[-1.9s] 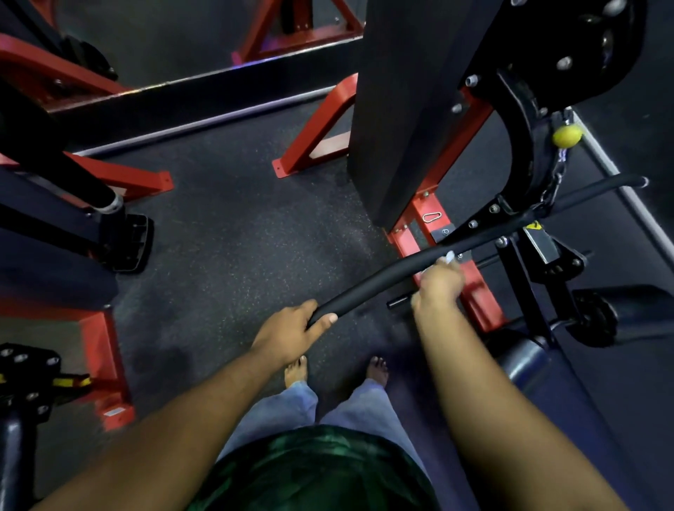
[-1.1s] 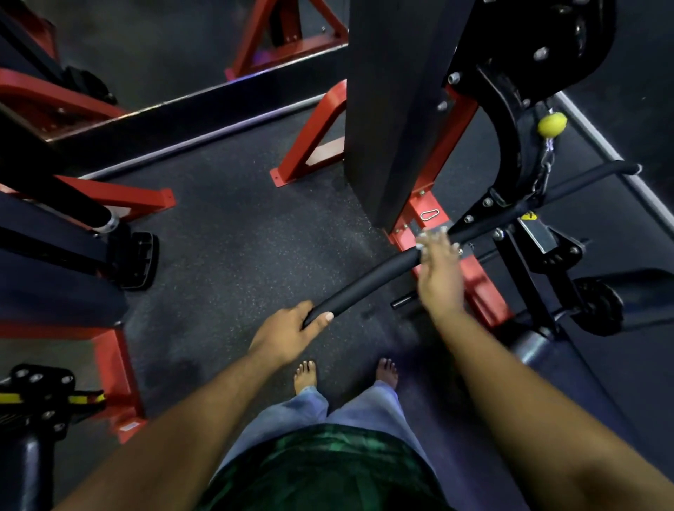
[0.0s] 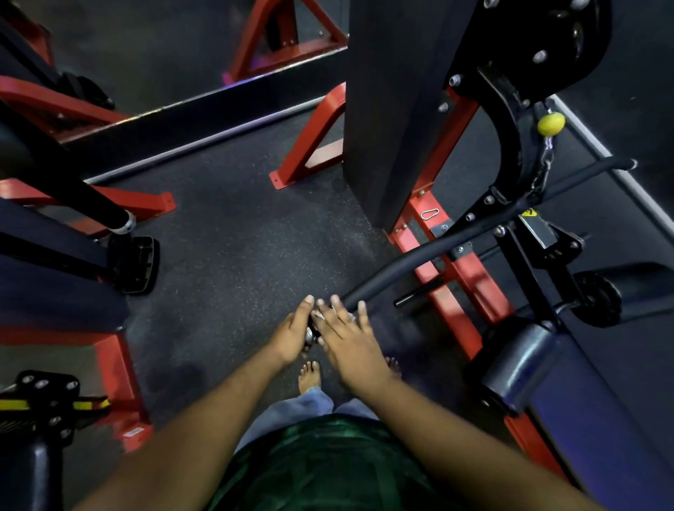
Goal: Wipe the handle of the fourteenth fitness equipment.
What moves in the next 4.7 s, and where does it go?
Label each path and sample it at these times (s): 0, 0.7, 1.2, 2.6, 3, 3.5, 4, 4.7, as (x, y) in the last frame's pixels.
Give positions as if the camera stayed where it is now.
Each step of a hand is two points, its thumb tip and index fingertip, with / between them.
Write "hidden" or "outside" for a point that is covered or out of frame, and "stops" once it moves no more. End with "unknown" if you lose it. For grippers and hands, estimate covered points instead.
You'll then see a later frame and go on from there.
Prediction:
crumpled white wipe: (319, 313) (373, 271) (425, 264) (375, 283) (354, 285) (364, 281) (365, 284) (366, 290)
left hand: (313, 296)/(326, 330) (314, 291)/(323, 320) (330, 306)/(322, 328) (315, 288)/(320, 321) (312, 285)/(331, 312) (321, 289)/(328, 327) (315, 289)/(319, 306) (320, 307)/(329, 327)
right hand: (324, 342)/(316, 311) (382, 281)/(373, 261) (419, 257)/(404, 256) (338, 299)/(345, 270) (323, 315)/(322, 292) (336, 308)/(334, 298) (356, 279)/(364, 285) (365, 291)/(365, 281)

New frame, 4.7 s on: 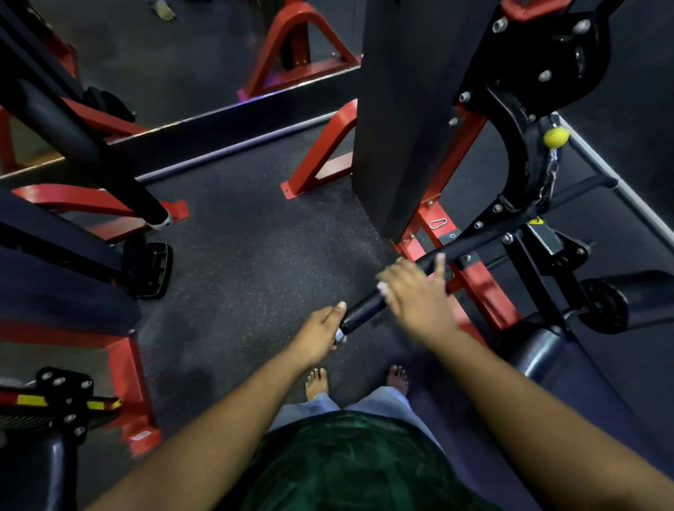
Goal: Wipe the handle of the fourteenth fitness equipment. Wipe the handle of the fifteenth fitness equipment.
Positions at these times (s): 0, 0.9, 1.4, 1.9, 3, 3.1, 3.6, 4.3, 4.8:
crumpled white wipe: (383, 288) (412, 266) (449, 246) (490, 233) (465, 256) (427, 277) (379, 276) (488, 501) outside
black lat pulldown bar: (510, 224) (530, 216) (546, 210) (555, 204) (532, 220) (518, 223) (500, 228) outside outside
left hand: (341, 303)/(347, 323) (355, 282)/(349, 307) (415, 286)/(388, 277) (442, 263)/(416, 258) (374, 329)/(365, 303) (361, 330)/(357, 301) (342, 343)/(350, 310) (404, 456)/(390, 398) outside
right hand: (383, 288)/(382, 280) (417, 270)/(415, 245) (455, 244)/(447, 228) (498, 235)/(492, 215) (461, 246)/(445, 247) (420, 272)/(402, 274) (378, 280)/(382, 265) (478, 499)/(494, 501) outside

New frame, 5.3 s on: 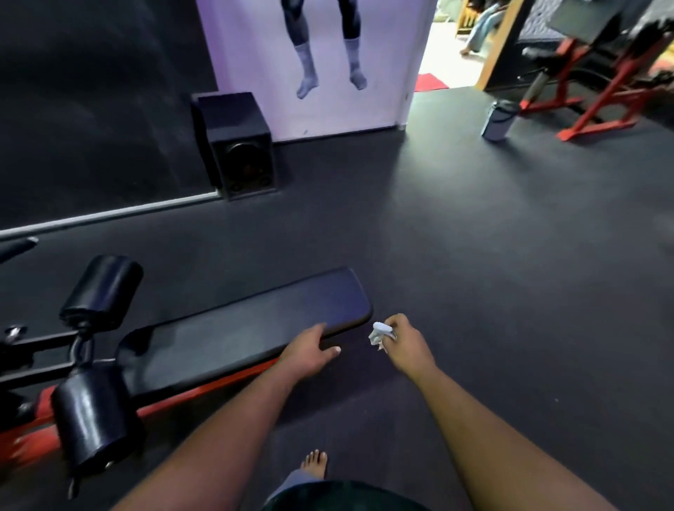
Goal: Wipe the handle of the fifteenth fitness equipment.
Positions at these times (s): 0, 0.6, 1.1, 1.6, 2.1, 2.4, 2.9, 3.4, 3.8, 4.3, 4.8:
crumpled white wipe: (380, 335) (454, 247) (440, 186) (387, 139) (303, 117) (245, 124) (147, 127) (60, 140) outside outside outside
black lat pulldown bar: (15, 249) (15, 249) (15, 249) (15, 249) (15, 249) (15, 249) (15, 249) (15, 249) (15, 249) (15, 249) outside
left hand: (336, 349)/(322, 326) (426, 256)/(408, 240) (419, 201)/(403, 194) (369, 155)/(354, 154) (298, 132)/(282, 138) (249, 141)/(232, 149) (150, 146)/(134, 160) (77, 154)/(61, 172) (21, 201)/(16, 224) outside outside/(1, 266)
right hand: (384, 337)/(385, 331) (459, 246)/(461, 244) (444, 183)/(444, 182) (389, 137)/(388, 136) (305, 115)/(303, 115) (248, 122)/(246, 123) (146, 126)/(144, 125) (59, 137)/(58, 138) outside outside outside

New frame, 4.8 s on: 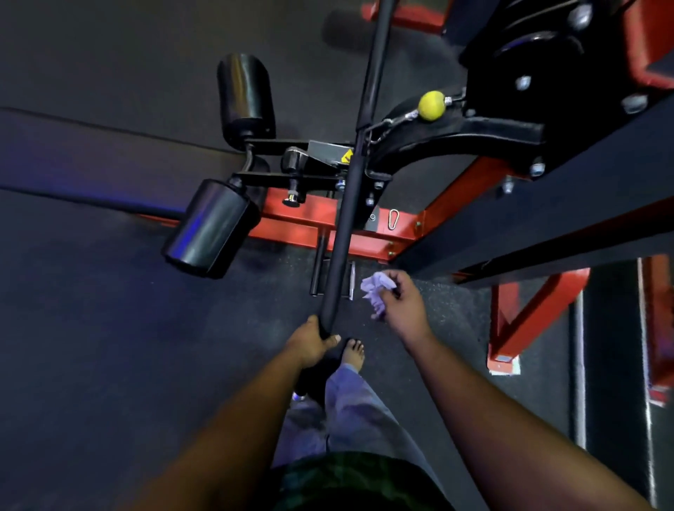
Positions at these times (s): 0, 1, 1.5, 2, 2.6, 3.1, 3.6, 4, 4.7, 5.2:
crumpled white wipe: (377, 291) (341, 187) (341, 159) (343, 165) (349, 191) (336, 205) (330, 189) (337, 154) (309, 239) (303, 259)
left hand: (337, 338)/(319, 328) (325, 314)/(315, 338) (314, 310)/(300, 339) (319, 314)/(308, 340) (319, 314)/(306, 340) (314, 313)/(296, 338) (313, 311)/(296, 334) (310, 309)/(293, 332) (310, 313)/(294, 332) (302, 358)/(283, 369)
right hand: (382, 290)/(377, 285) (362, 192)/(336, 177) (357, 173)/(346, 159) (363, 176)/(343, 160) (343, 196)/(338, 199) (331, 193)/(325, 209) (327, 207)/(323, 201) (343, 159)/(343, 160) (313, 263)/(300, 263) (309, 281)/(298, 277)

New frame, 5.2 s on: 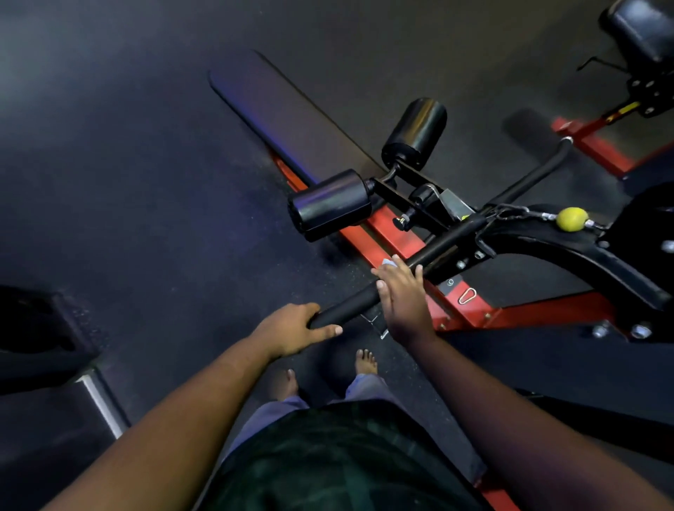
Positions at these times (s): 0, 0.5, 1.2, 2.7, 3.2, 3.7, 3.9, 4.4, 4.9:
crumpled white wipe: (389, 263) (367, 282) (421, 273) (361, 299) (333, 318) (349, 320) (300, 341) (295, 330) (286, 367)
black lat pulldown bar: (468, 225) (448, 236) (459, 241) (418, 279) (431, 275) (429, 277) (425, 278) (420, 278) (418, 271)
left hand: (340, 328)/(320, 328) (317, 338)/(302, 335) (310, 348)/(299, 336) (276, 370)/(269, 385) (265, 350)/(260, 380) (264, 351)/(256, 379) (260, 347)/(253, 375) (267, 367)/(261, 357) (268, 366)/(273, 330)
right hand: (383, 281)/(374, 273) (352, 305)/(353, 285) (402, 259)/(424, 266) (342, 315)/(339, 306) (308, 344)/(316, 316) (321, 340)/(346, 311) (270, 363)/(296, 331) (318, 333)/(303, 323) (299, 352)/(295, 339)

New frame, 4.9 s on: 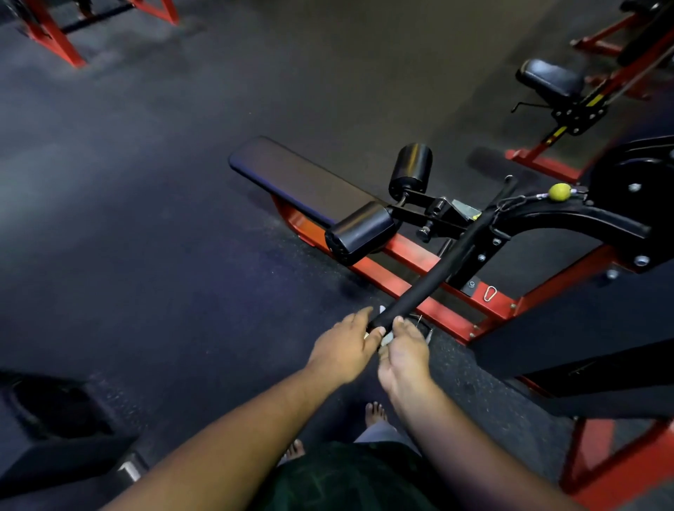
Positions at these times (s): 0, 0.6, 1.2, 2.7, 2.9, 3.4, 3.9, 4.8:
crumpled white wipe: (386, 336) (396, 287) (372, 306) (412, 277) (401, 278) (414, 270) (396, 284) (407, 287)
left hand: (380, 328)/(370, 308) (368, 310)/(367, 333) (365, 299)/(376, 328) (379, 314)/(356, 335) (379, 315)/(356, 337) (374, 319)/(352, 340) (375, 320)/(356, 340) (373, 311)/(353, 332)
right hand: (395, 320)/(388, 313) (394, 306)/(383, 288) (374, 336)/(360, 328) (413, 296)/(413, 270) (406, 295)/(398, 276) (420, 300)/(408, 277) (416, 299)/(402, 281) (429, 291)/(410, 276)

